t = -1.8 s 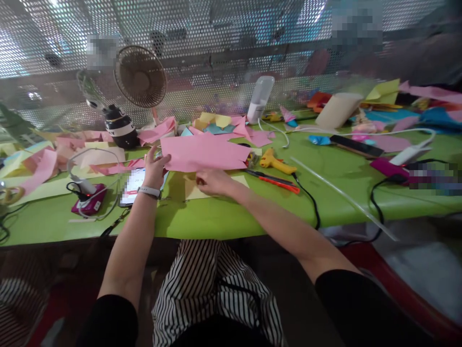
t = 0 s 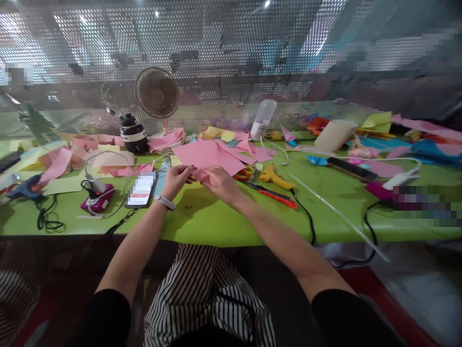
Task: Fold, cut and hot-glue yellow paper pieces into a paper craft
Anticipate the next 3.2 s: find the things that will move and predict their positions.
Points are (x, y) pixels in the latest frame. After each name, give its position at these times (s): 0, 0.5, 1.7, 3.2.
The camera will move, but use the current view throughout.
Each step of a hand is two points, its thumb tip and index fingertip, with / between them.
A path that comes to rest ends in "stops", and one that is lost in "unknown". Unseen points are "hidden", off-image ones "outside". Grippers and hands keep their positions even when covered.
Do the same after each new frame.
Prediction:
large pink paper sheet: (206, 157) (215, 187) (209, 187) (209, 190)
left hand: (197, 167)/(196, 172) (172, 151)/(181, 163) (186, 196)/(205, 191) (206, 213)/(208, 211)
right hand: (201, 188)/(198, 175) (239, 173)/(239, 175) (257, 177)/(244, 164) (240, 206)/(236, 208)

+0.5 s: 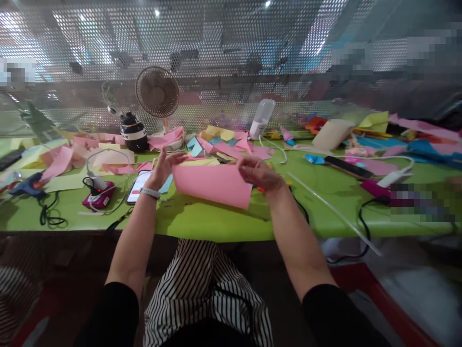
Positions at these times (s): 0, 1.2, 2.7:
left hand: (171, 148)/(180, 159) (185, 193)/(204, 188) (205, 208)/(207, 207)
right hand: (236, 169)/(237, 171) (255, 173)/(242, 161) (237, 201)/(234, 204)

